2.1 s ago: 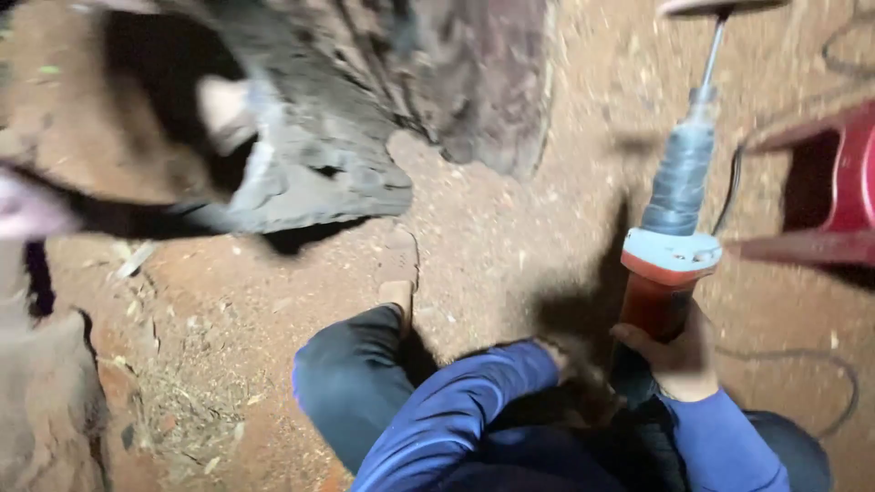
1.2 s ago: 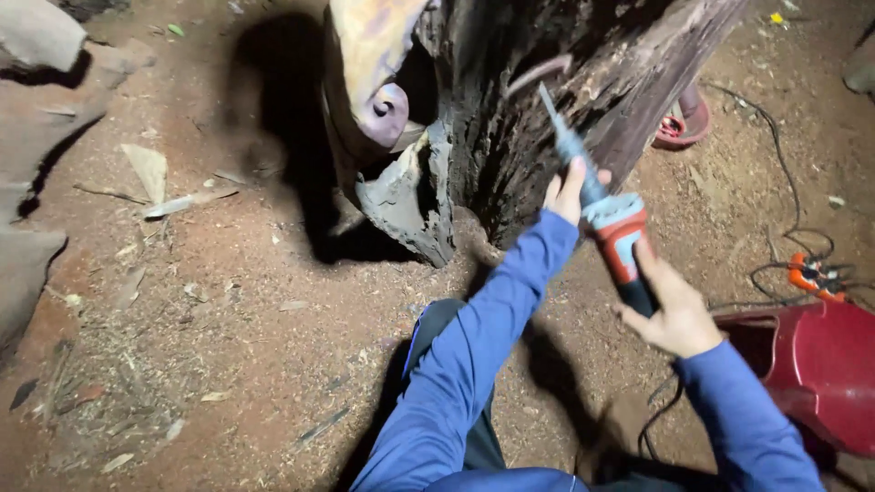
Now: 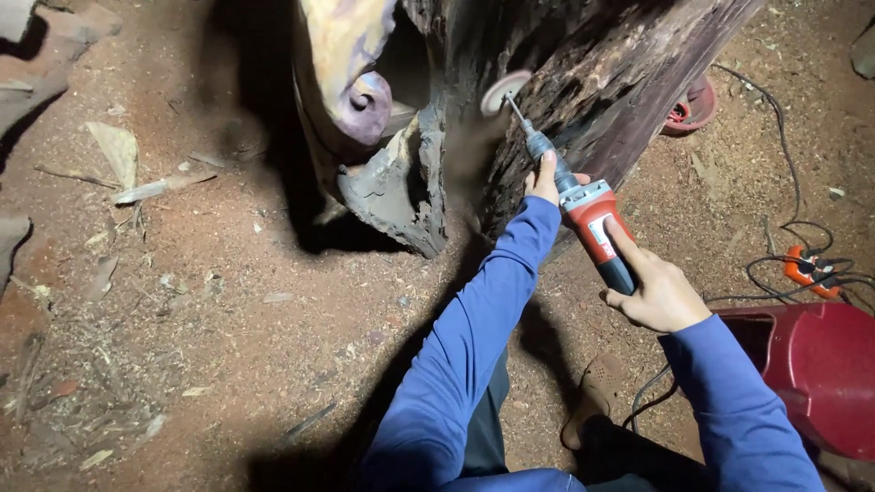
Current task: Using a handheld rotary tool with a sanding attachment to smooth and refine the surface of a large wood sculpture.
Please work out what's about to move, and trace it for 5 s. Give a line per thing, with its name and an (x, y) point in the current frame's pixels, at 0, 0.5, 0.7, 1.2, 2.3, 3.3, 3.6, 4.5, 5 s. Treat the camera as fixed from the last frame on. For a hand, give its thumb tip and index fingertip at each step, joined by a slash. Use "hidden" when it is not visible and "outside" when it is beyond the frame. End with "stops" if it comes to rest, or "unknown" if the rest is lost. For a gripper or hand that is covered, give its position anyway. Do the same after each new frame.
orange and grey corded rotary sanding tool: (588, 202) (587, 205) (596, 209) (628, 237) (592, 243) (616, 220) (635, 196) (662, 159) (646, 162)
left hand: (566, 142)/(561, 162) (548, 146)/(565, 167) (567, 150)/(569, 171) (607, 183)/(598, 202) (564, 200)/(553, 215) (604, 172)/(592, 180) (630, 142)/(625, 161) (656, 100)/(607, 84) (634, 102)/(608, 81)
right hand: (607, 299)/(610, 222) (600, 299)/(605, 225) (611, 306)/(618, 230) (654, 332)/(656, 262) (628, 331)/(618, 263) (623, 324)/(637, 244) (646, 305)/(667, 217) (674, 309)/(696, 227) (672, 304)/(692, 218)

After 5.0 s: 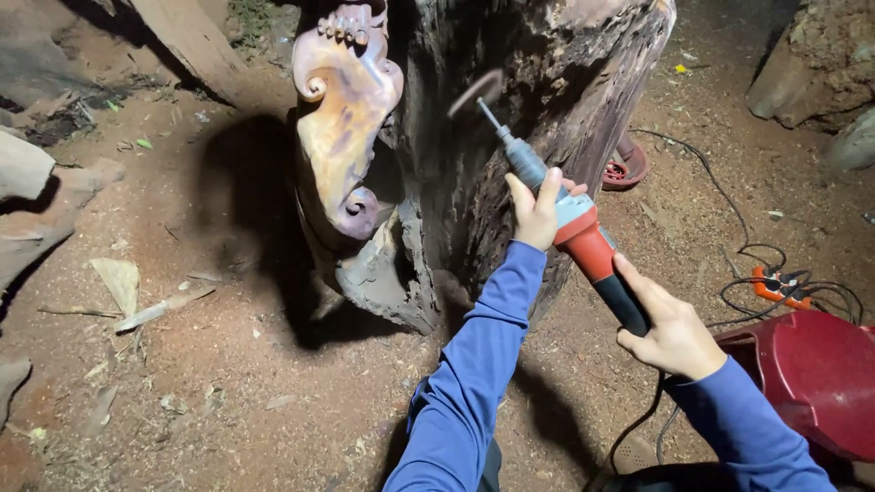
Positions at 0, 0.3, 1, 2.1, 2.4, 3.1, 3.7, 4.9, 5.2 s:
orange and grey corded rotary sanding tool: (574, 217) (578, 220) (604, 179) (608, 164) (589, 155) (568, 110) (505, 136) (459, 175) (465, 176)
left hand: (552, 174)/(532, 162) (555, 177)/(528, 165) (588, 127)/(559, 117) (590, 107)/(567, 106) (566, 102)/(548, 101) (545, 54)/(523, 58) (465, 95)/(450, 93) (433, 135)/(397, 161) (441, 139)/(397, 159)
right hand: (631, 335)/(622, 256) (633, 339)/(624, 261) (652, 305)/(655, 229) (669, 300)/(669, 211) (659, 287)/(651, 195) (640, 243)/(630, 148) (591, 234)/(558, 161) (545, 250)/(507, 187) (542, 262)/(513, 199)

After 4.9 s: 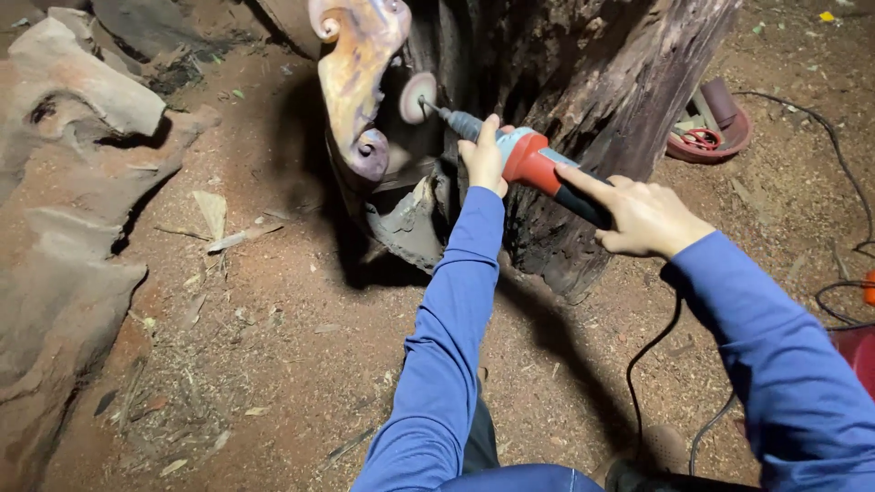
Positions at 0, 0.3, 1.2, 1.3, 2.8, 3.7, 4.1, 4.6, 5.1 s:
orange and grey corded rotary sanding tool: (520, 152) (525, 152) (541, 193) (547, 191) (560, 201) (574, 189) (584, 178) (620, 126) (622, 93)
left hand: (497, 110)/(462, 136) (502, 113)/(461, 133) (520, 161)/(488, 170) (528, 159)/(500, 166) (540, 170)/(514, 177) (552, 152)/(540, 153) (562, 138)/(547, 135) (595, 73)/(581, 75) (590, 38)/(582, 45)
right hand: (601, 234)/(567, 165) (598, 247)/(574, 179) (603, 283)/(584, 216) (609, 283)/(592, 217) (622, 281)/(603, 221) (650, 284)/(622, 213) (639, 275)/(630, 208) (681, 245)/(675, 164) (690, 219)/(682, 134)

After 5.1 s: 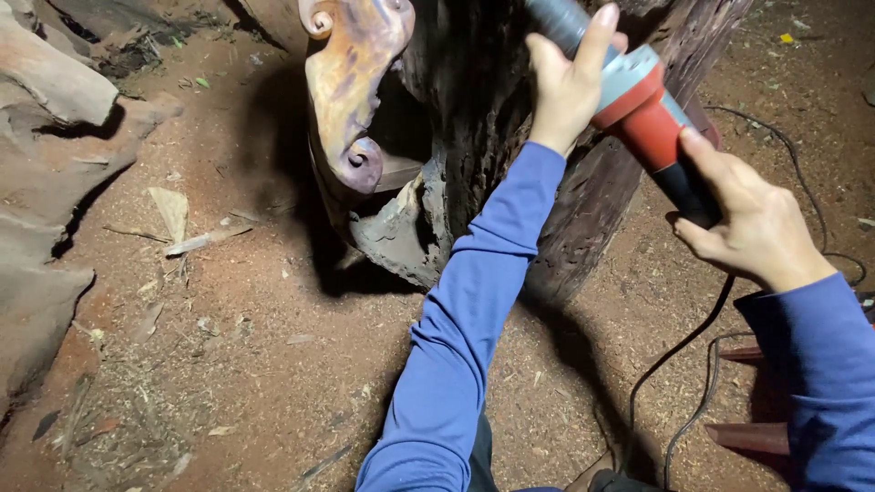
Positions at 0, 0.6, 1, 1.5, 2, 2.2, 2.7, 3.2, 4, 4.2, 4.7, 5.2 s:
orange and grey corded rotary sanding tool: (629, 87) (634, 59) (625, 54) (624, 61) (646, 58) (670, 35) (721, 35) (612, 59) (645, 99) (605, 89) (586, 109) (573, 121)
left hand: (602, 25)/(589, 33) outside outside outside outside outside outside outside (646, 14)/(614, 20) (595, 10)/(570, 15) (566, 42)/(549, 51) (551, 64)/(538, 70)
right hand: (689, 222)/(688, 134) (699, 196)/(704, 100) (684, 181)/(688, 86) (672, 205)/(680, 105) (668, 211)/(695, 111) (693, 209)/(729, 92) (735, 222)/(783, 106) (654, 216)/(672, 106) (660, 252)/(693, 156) (644, 239)/(659, 140) (647, 243)/(642, 147) (643, 244)/(633, 155)

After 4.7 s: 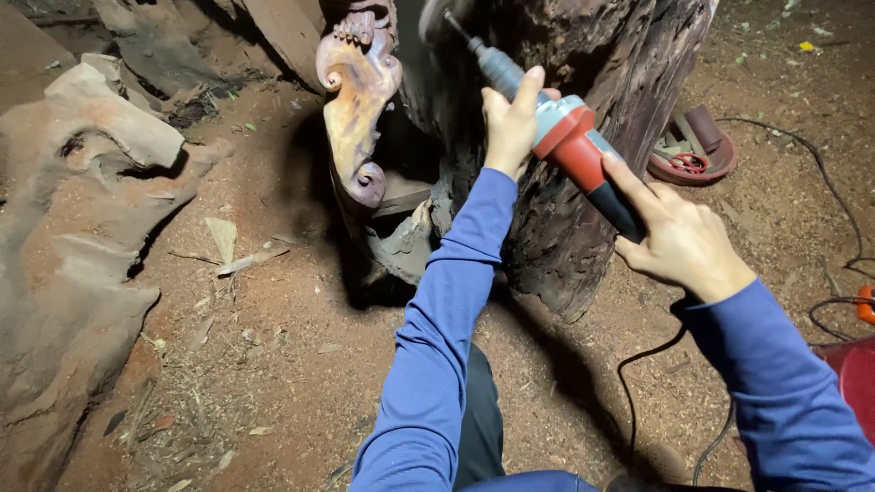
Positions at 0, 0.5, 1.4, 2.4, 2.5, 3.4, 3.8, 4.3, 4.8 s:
orange and grey corded rotary sanding tool: (562, 126) (554, 137) (554, 112) (549, 158) (554, 147) (580, 160) (577, 162) (587, 178) (609, 149)
left hand: (537, 71)/(527, 80) (529, 90)/(521, 97) (526, 67)/(509, 79) (518, 123)/(507, 137) (522, 112)/(510, 121) (551, 120)/(538, 125) (552, 120)/(539, 124) (565, 134)/(547, 134) (590, 97)/(573, 97)
right hand: (632, 241)/(616, 154) (632, 243)/(611, 162) (642, 201)/(615, 124) (638, 231)/(591, 171) (636, 226)/(596, 166) (656, 254)/(624, 183) (653, 254)/(624, 176) (657, 274)/(634, 197) (665, 269)/(657, 182)

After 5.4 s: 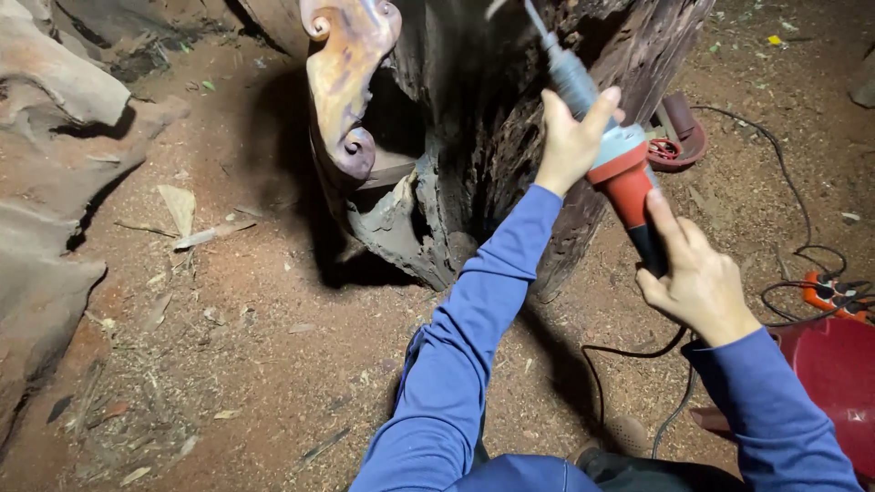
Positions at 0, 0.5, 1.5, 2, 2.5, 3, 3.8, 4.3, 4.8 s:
orange and grey corded rotary sanding tool: (617, 153) (583, 167) (598, 157) (595, 166) (570, 165) (569, 172) (548, 199) (561, 208) (565, 216)
left hand: (610, 98)/(589, 92) (568, 119)/(551, 118) (582, 106)/(565, 108) (582, 116)/(563, 100) (550, 127)/(538, 135) (550, 130)/(538, 124) (537, 159)/(518, 164) (565, 165)/(523, 175) (569, 173)/(540, 178)
right hand: (650, 272)/(660, 193) (640, 271)/(628, 194) (661, 269)/(647, 183) (641, 272)/(639, 194) (651, 256)/(617, 177) (631, 270)/(613, 194) (603, 281)/(584, 216) (614, 288)/(602, 225) (609, 304)/(603, 238)

